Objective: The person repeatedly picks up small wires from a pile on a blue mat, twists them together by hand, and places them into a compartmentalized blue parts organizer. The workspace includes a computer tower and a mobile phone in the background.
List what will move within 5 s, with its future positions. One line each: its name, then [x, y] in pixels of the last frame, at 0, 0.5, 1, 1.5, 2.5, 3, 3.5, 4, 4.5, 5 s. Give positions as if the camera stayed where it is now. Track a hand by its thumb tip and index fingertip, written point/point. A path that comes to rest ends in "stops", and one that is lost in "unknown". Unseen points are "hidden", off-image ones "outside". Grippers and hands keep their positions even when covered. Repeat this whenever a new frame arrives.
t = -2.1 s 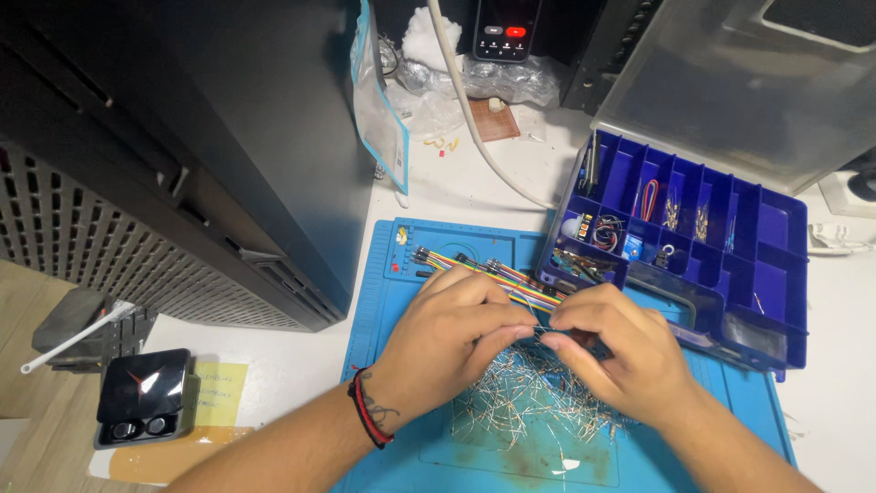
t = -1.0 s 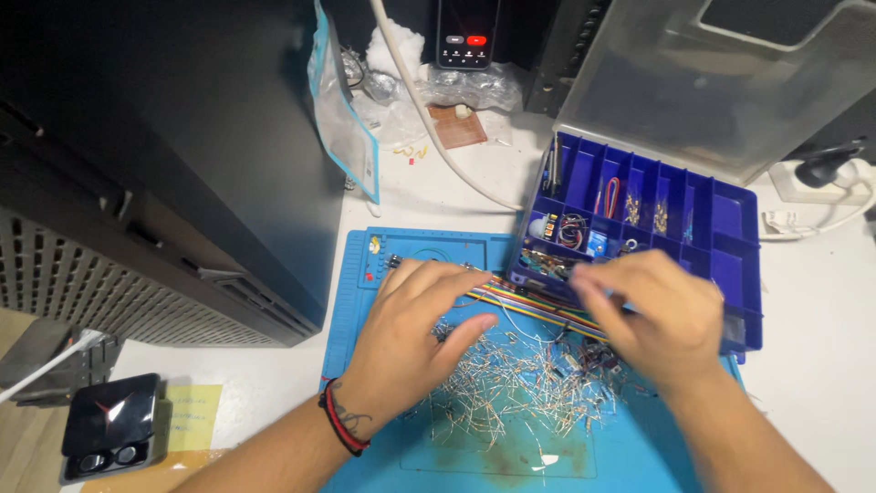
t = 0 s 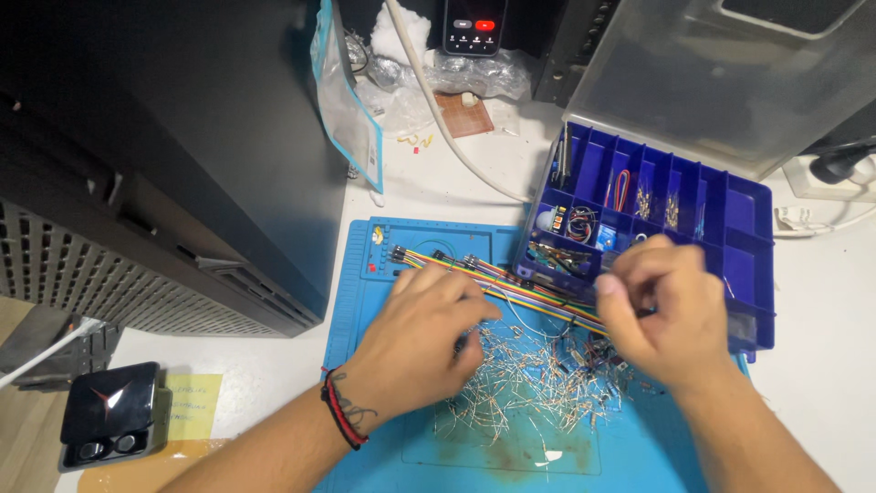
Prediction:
small black component with wire leads: hidden hidden hidden [504, 321] [507, 324] [516, 325] [516, 330] [517, 341] [517, 331] [516, 331]
left hand: [474, 338]/[498, 322] [484, 348]/[492, 340] [479, 335]/[481, 338] [492, 325]/[497, 322] [496, 325]/[502, 316] [470, 313]/[497, 301] [512, 339]/[510, 328] [505, 337]/[512, 340] stops
right hand: [608, 278]/[637, 281] [544, 319]/[542, 316] [538, 324]/[536, 321] [518, 345]/[516, 319] [518, 331]/[527, 328] [524, 331]/[534, 329] [519, 337]/[533, 335] [522, 341]/[531, 344] [525, 334]/[535, 330] [521, 336]/[530, 328]

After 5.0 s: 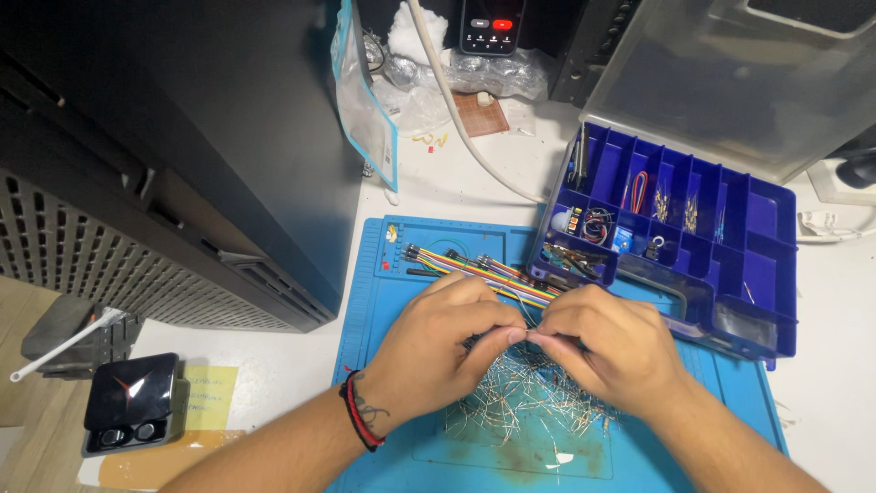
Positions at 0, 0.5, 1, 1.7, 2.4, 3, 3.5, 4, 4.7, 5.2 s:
left hand: [520, 331]/[522, 337] [525, 336]/[519, 333] [525, 338]/[531, 337] [524, 340]/[530, 337] [525, 347]/[532, 348] [524, 338]/[529, 341] [533, 347]/[525, 341] [527, 344]/[527, 338] [519, 339]/[531, 335] [515, 330]/[524, 336]
right hand: [535, 336]/[544, 329] [538, 331]/[548, 325] [540, 337]/[550, 332] [536, 343]/[543, 338] [536, 351]/[545, 350] [544, 344]/[546, 342] [531, 344]/[539, 341] [538, 341]/[538, 318] [543, 331]/[535, 327] [536, 342]/[538, 340]

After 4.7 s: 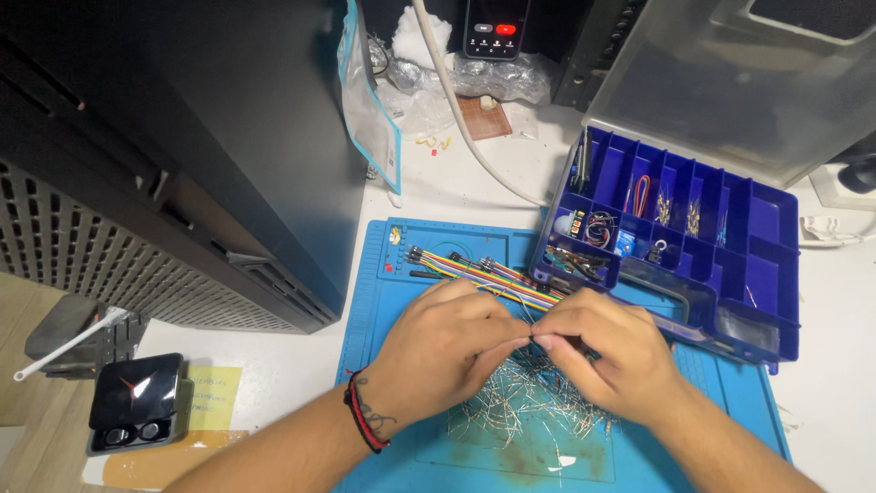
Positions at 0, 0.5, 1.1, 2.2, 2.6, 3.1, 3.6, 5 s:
left hand: [522, 341]/[534, 337] [517, 332]/[526, 338] [513, 327]/[526, 334] [525, 339]/[529, 336] [524, 338]/[529, 336] [522, 336]/[528, 330] [524, 331]/[530, 315] [504, 355]/[498, 353]
right hand: [546, 334]/[537, 329] [538, 345]/[541, 342] [544, 336]/[546, 334] [547, 336]/[543, 334] [553, 335]/[545, 332] [531, 350]/[540, 297] [526, 350]/[540, 280] [572, 309]/[571, 274]

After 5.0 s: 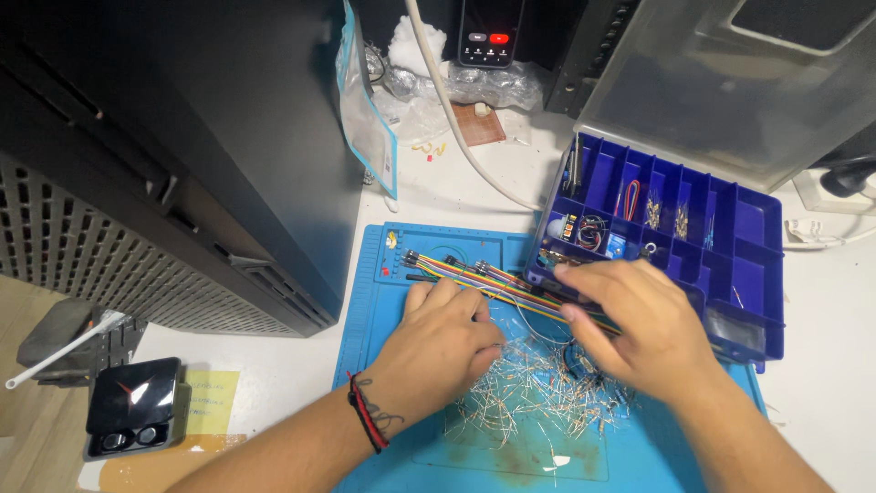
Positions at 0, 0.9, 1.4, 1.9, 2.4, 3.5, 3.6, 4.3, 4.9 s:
thin bent wire-lead component: hidden [522, 336] [518, 325] [515, 344] [514, 356] [530, 350] [527, 349] [525, 346] [527, 329]
left hand: [500, 357]/[494, 355] [517, 341]/[514, 330] [515, 330]/[524, 311] [513, 335]/[532, 317] [519, 340]/[535, 315] [526, 353]/[533, 345] [525, 351]/[530, 346] [518, 343]/[521, 349] [516, 328]/[519, 330]
right hand: [565, 310]/[563, 276] [524, 348]/[528, 341] [525, 347]/[524, 324] [523, 352]/[524, 348] [520, 367]/[530, 369] [537, 353]/[537, 350] [536, 349]/[535, 347] [535, 343]/[534, 345] [536, 342]/[554, 323]

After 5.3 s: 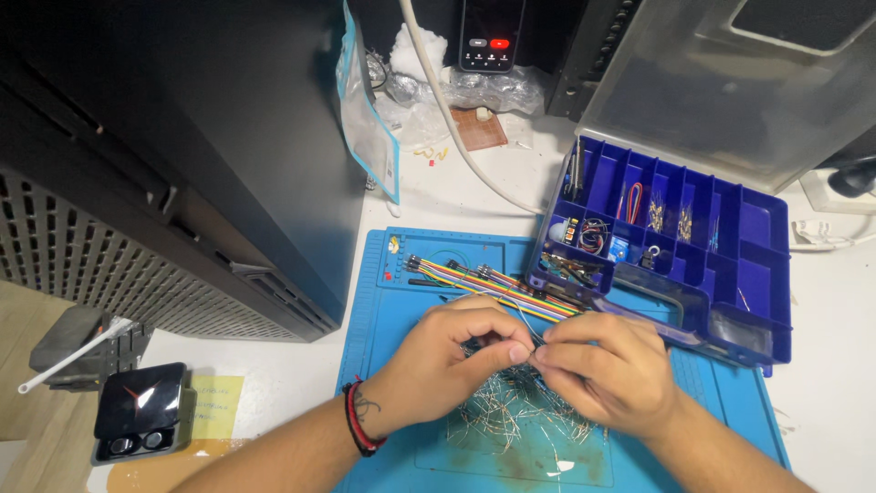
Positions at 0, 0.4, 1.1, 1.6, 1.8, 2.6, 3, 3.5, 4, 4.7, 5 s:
thin bent wire-lead component: [531, 353] [531, 354] [527, 353] [528, 340] [528, 341] [537, 363] [536, 362] [537, 362] [540, 374] [534, 348] [535, 358]
left hand: [527, 348]/[532, 352] [527, 350]/[531, 352] [525, 348]/[526, 355] [518, 335]/[518, 345] [519, 337]/[521, 346] [534, 363]/[543, 363] [533, 365]/[541, 362] [534, 368]/[540, 371] [532, 378]/[540, 382] [522, 344]/[527, 344] [528, 360]/[525, 343]
right hand: [537, 358]/[541, 354] [544, 360]/[539, 354] [533, 358]/[536, 352] [548, 362]/[558, 354] [550, 365]/[571, 353] [541, 365]/[545, 365] [540, 372]/[542, 368] [542, 374]/[545, 372] [551, 398]/[552, 388] [540, 358]/[558, 361] [540, 360]/[556, 364]

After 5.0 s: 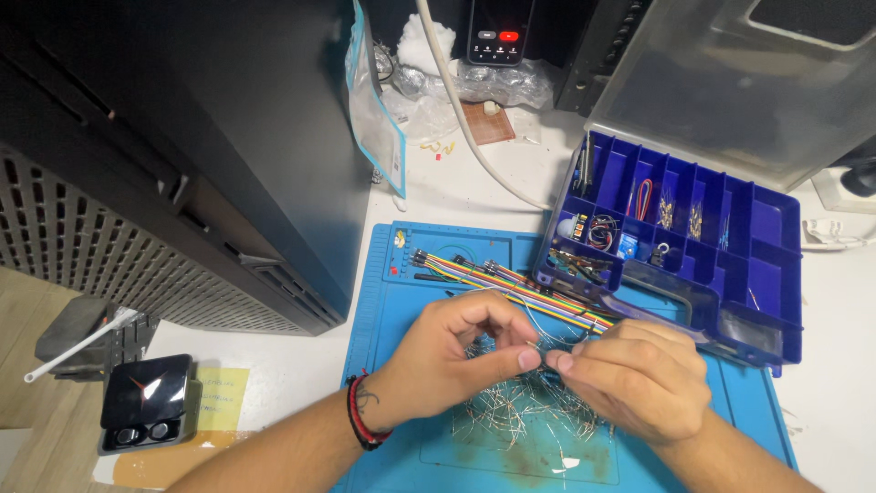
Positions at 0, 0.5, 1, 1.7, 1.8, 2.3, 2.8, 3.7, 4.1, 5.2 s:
thin bent wire-lead component: [543, 356] [538, 339] [544, 354] [524, 347] [521, 347] [512, 337] [529, 341] [532, 340] [541, 319] [532, 334]
left hand: [536, 358]/[533, 341] [521, 341]/[505, 324] [539, 360]/[540, 358] [515, 341]/[511, 353] [512, 341]/[506, 353] [498, 338]/[498, 341] [519, 349]/[524, 349] [533, 363]/[530, 356] [527, 334]/[532, 342] [522, 336]/[523, 339]
right hand: [548, 358]/[564, 362] [575, 374]/[565, 362] [560, 361]/[555, 358] [533, 353]/[534, 356] [529, 355]/[530, 356] [532, 344]/[525, 344] [540, 336]/[541, 304] [541, 336]/[531, 323] [554, 323]/[556, 323] [537, 338]/[543, 332]

